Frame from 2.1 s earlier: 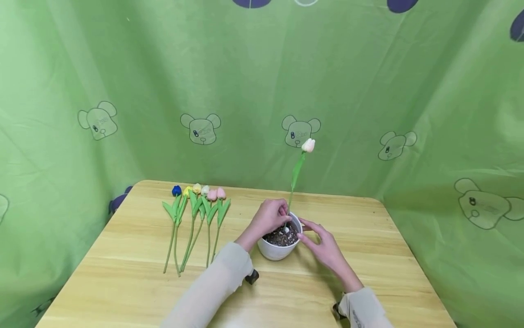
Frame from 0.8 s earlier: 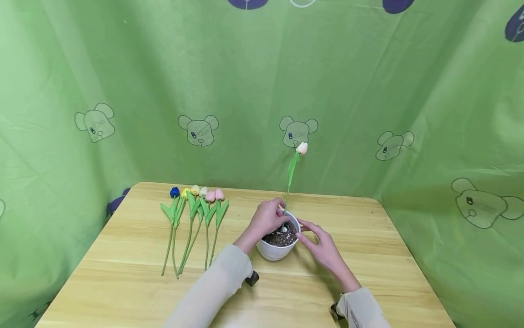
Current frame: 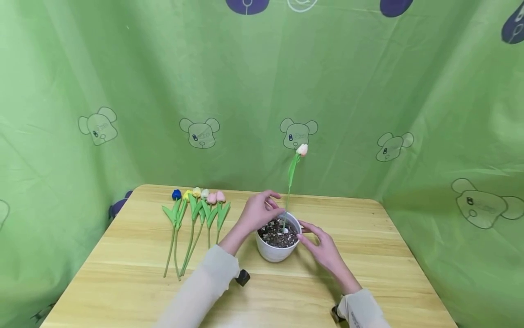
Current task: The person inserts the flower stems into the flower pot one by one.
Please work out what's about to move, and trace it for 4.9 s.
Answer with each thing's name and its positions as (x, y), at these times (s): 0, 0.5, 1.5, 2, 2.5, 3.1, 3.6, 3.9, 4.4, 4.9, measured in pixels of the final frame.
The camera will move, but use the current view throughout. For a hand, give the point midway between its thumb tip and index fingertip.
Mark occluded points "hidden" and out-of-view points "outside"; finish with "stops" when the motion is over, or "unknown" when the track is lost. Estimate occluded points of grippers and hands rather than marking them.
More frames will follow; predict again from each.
blue tulip: (174, 231) (174, 231) (174, 231) (174, 231) (170, 232) (170, 226) (186, 215) (200, 208) (223, 194) (250, 176)
left hand: (294, 203) (253, 206) (188, 231) (189, 234) (185, 237) (185, 230) (200, 222) (213, 218) (235, 208) (264, 192)

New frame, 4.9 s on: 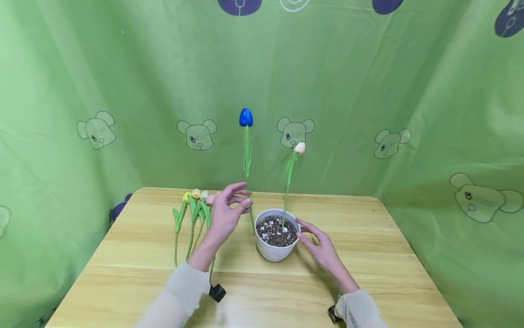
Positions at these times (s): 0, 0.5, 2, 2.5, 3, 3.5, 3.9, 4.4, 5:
blue tulip: (247, 176) (265, 176) (273, 180) (274, 183) (279, 190) (282, 193) (280, 191) (274, 188) (272, 188)
left hand: (262, 192) (281, 189) (286, 195) (287, 200) (288, 208) (290, 211) (290, 208) (286, 200) (284, 201)

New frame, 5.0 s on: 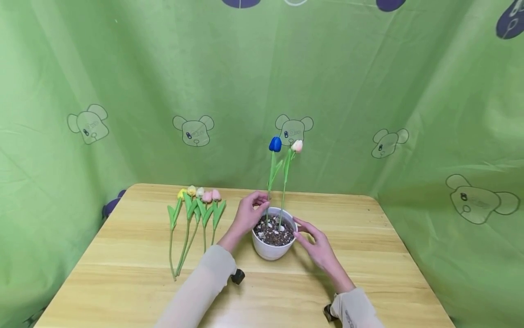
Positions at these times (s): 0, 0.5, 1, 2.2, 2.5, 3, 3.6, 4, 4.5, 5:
left hand: (282, 200) (283, 202) (282, 202) (270, 198) (246, 201) (193, 218) (187, 231) (187, 234) stops

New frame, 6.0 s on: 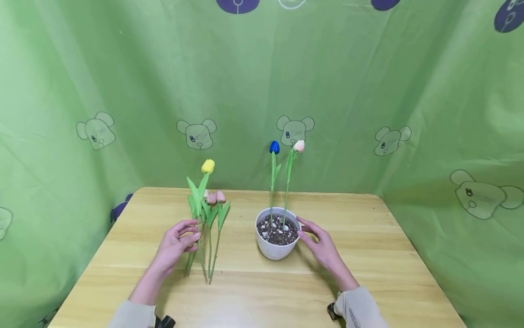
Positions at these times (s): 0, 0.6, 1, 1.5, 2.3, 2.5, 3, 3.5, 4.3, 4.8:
bright yellow tulip: (199, 217) (221, 197) (233, 187) (249, 177) (256, 183) (256, 184) (256, 186) (255, 187) (249, 187) (256, 186)
left hand: (213, 227) (236, 212) (249, 201) (264, 191) (269, 195) (270, 196) (273, 201) (272, 203) (269, 202) (274, 203)

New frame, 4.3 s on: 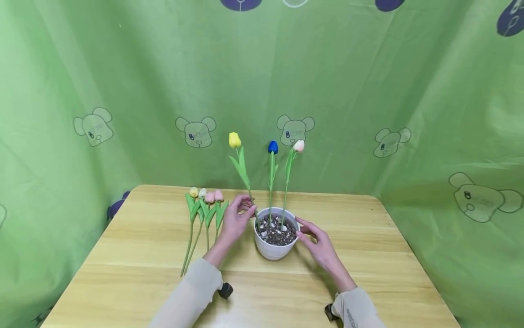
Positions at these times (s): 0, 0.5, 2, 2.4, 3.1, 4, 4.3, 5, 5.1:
bright yellow tulip: (248, 187) (255, 186) (251, 187) (257, 185) stops

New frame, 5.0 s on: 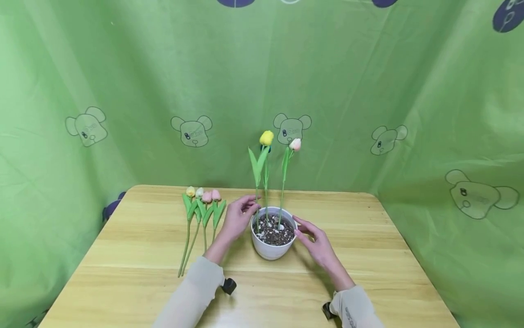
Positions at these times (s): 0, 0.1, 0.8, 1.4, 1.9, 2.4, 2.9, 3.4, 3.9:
left hand: (273, 201) (273, 200) (270, 203) (271, 205) (271, 206) (272, 204) (272, 203) (268, 201) (247, 205)

